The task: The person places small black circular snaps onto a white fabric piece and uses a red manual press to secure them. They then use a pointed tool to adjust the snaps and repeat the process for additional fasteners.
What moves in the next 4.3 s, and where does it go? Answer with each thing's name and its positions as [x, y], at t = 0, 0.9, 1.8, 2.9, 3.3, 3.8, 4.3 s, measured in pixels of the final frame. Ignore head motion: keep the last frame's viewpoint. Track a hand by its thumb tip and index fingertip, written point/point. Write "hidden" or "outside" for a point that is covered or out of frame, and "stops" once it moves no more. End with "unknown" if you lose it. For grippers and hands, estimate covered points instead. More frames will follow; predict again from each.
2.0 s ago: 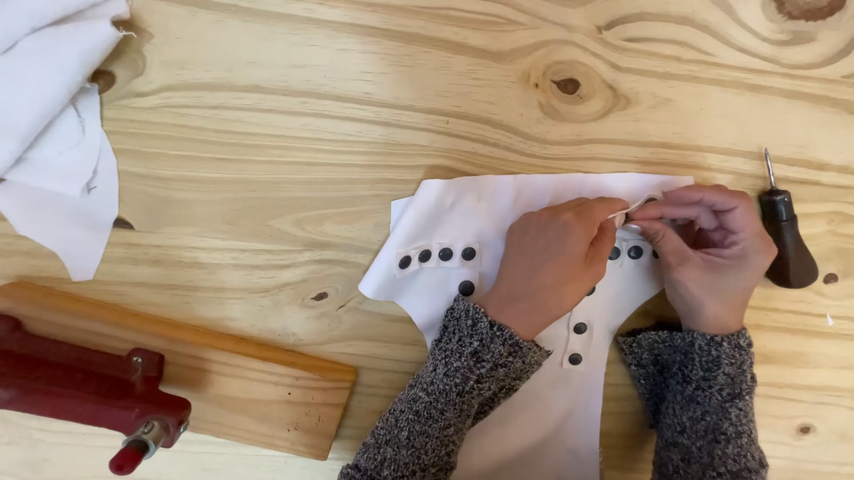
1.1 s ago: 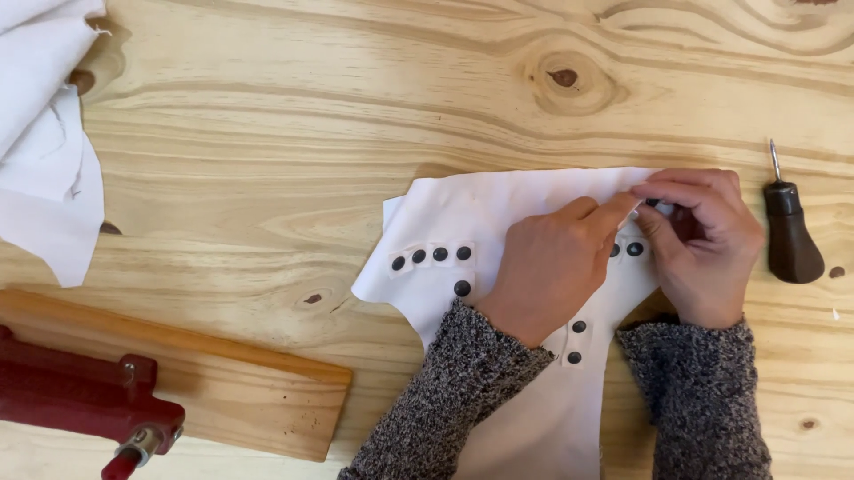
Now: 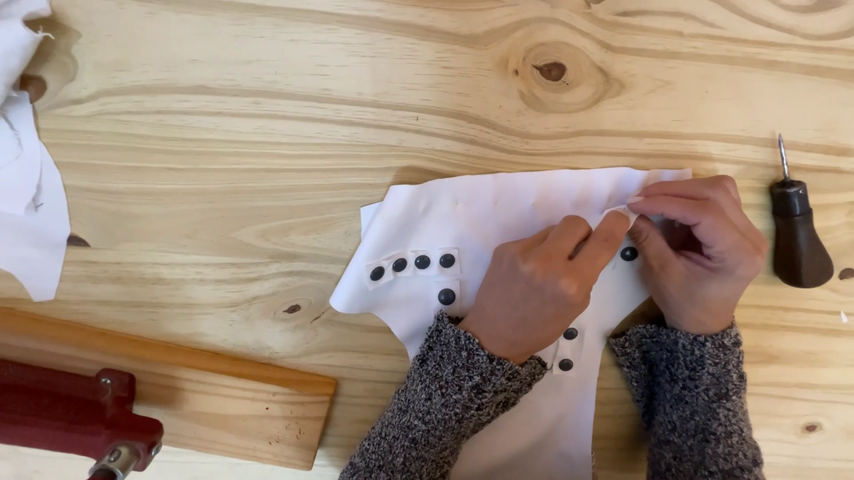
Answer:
left hand: [581, 239]/[623, 214] [600, 225]/[619, 208] [593, 240]/[616, 218] [611, 239]/[603, 245] [561, 181]/[584, 171] [602, 208]/[586, 189] [593, 207]/[599, 200]
right hand: [623, 204]/[636, 204] [629, 201]/[643, 209] [632, 200]/[638, 216] [646, 212]/[623, 231] [627, 200]/[619, 222] [626, 201]/[622, 221] [655, 218]/[624, 229]

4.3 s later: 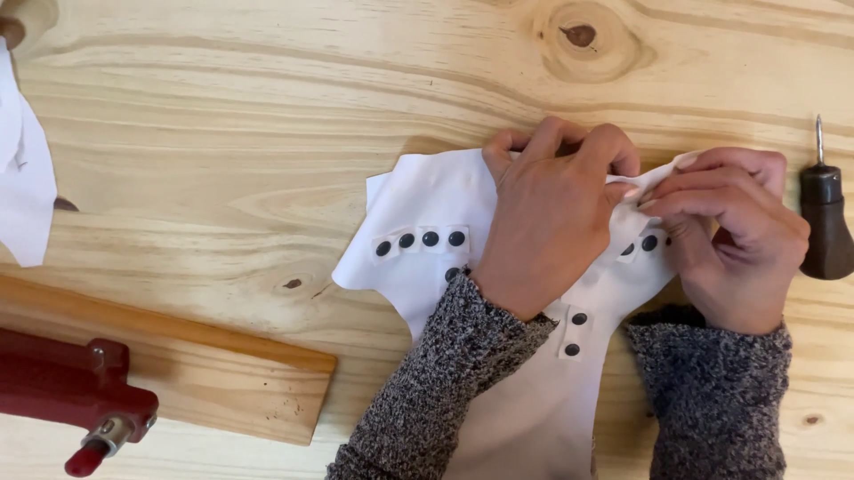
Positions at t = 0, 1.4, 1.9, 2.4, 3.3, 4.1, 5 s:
left hand: [615, 187]/[624, 178] [614, 202]/[646, 165] [621, 161]/[632, 130] [618, 160]/[628, 115] [618, 160]/[626, 107] [596, 190]/[631, 121] [603, 194]/[633, 126]
right hand: [680, 201]/[647, 211] [663, 174]/[676, 177] [689, 198]/[640, 207] [683, 194]/[637, 206] [670, 185]/[641, 208] [651, 185]/[640, 210] [646, 180]/[637, 204]

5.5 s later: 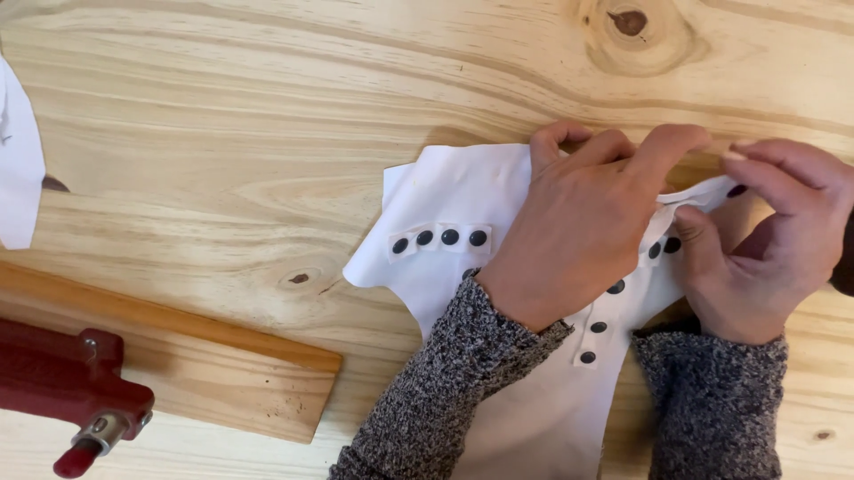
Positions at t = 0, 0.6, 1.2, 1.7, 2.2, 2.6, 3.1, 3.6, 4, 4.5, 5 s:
white fabric piece with black snaps and patterned reverse: [534, 287] [528, 286] [529, 333] [506, 363] [497, 344] [503, 344] [506, 341] [502, 339] [499, 331] [499, 329] [496, 321]
left hand: [612, 205]/[694, 144] [627, 192]/[666, 196] [735, 403]/[671, 346] [641, 301]/[644, 292] [636, 301]/[628, 269] [647, 309]/[644, 287] [641, 297]/[637, 273] [634, 296]/[596, 233] [631, 290]/[591, 233] [633, 298]/[602, 235] [637, 312]/[621, 283]
right hand: [685, 199]/[735, 157] [647, 211]/[682, 234] [686, 260]/[703, 285] [644, 302]/[642, 323] [657, 299]/[673, 285] [662, 304]/[680, 289] [662, 303]/[680, 291] [654, 303]/[676, 287] [650, 301]/[664, 289] [693, 276]/[695, 247] outside

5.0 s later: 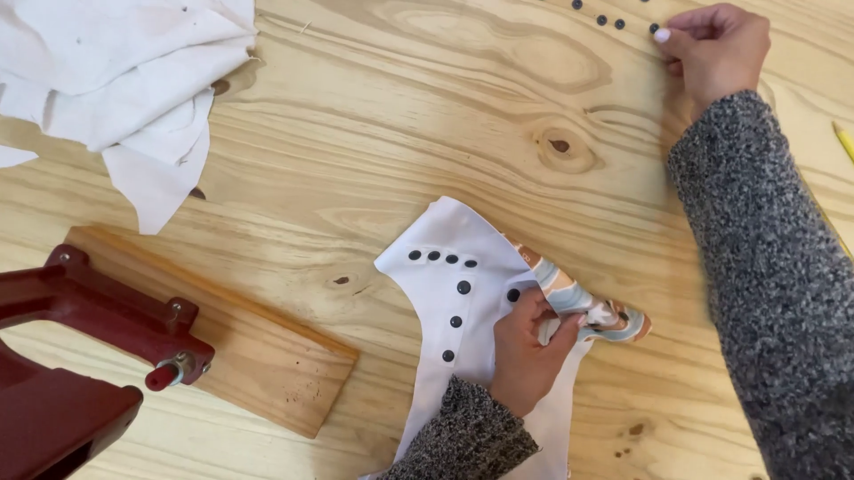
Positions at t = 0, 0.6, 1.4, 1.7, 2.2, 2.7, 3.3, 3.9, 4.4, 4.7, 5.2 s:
white fabric piece with black snaps and patterned reverse: [480, 327] [478, 322] [514, 471] outside outside outside outside outside outside outside outside
small black circular snap: [654, 28] [673, 161] outside outside outside outside hidden hidden hidden hidden hidden
left hand: [581, 318]/[569, 296] [580, 318]/[565, 308] outside/[642, 466] outside outside outside outside outside outside unknown
right hand: [655, 27]/[667, 26] [657, 33]/[703, 19] outside outside outside outside outside outside outside outside outside

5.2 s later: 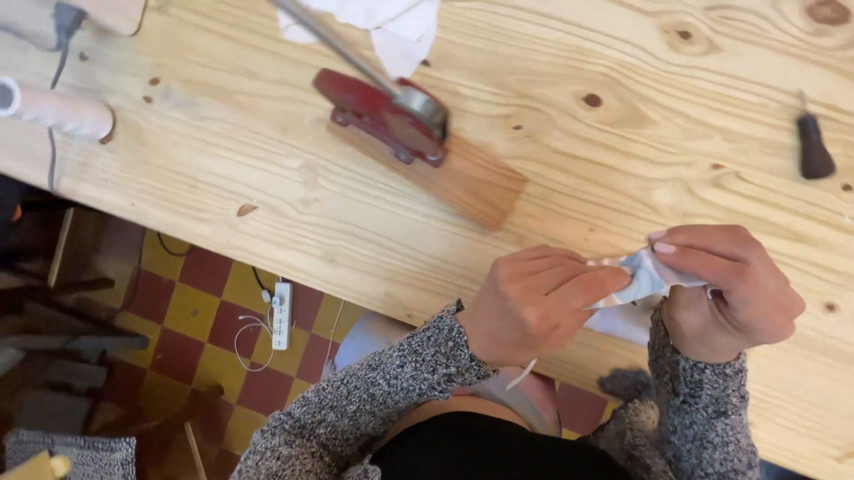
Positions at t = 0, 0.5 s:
white fabric piece with black snaps and patterned reverse: [627, 287] [443, 246]
left hand: [604, 289]/[623, 278] [430, 197]/[438, 169]
right hand: [665, 254]/[659, 255] [462, 153]/[458, 163]

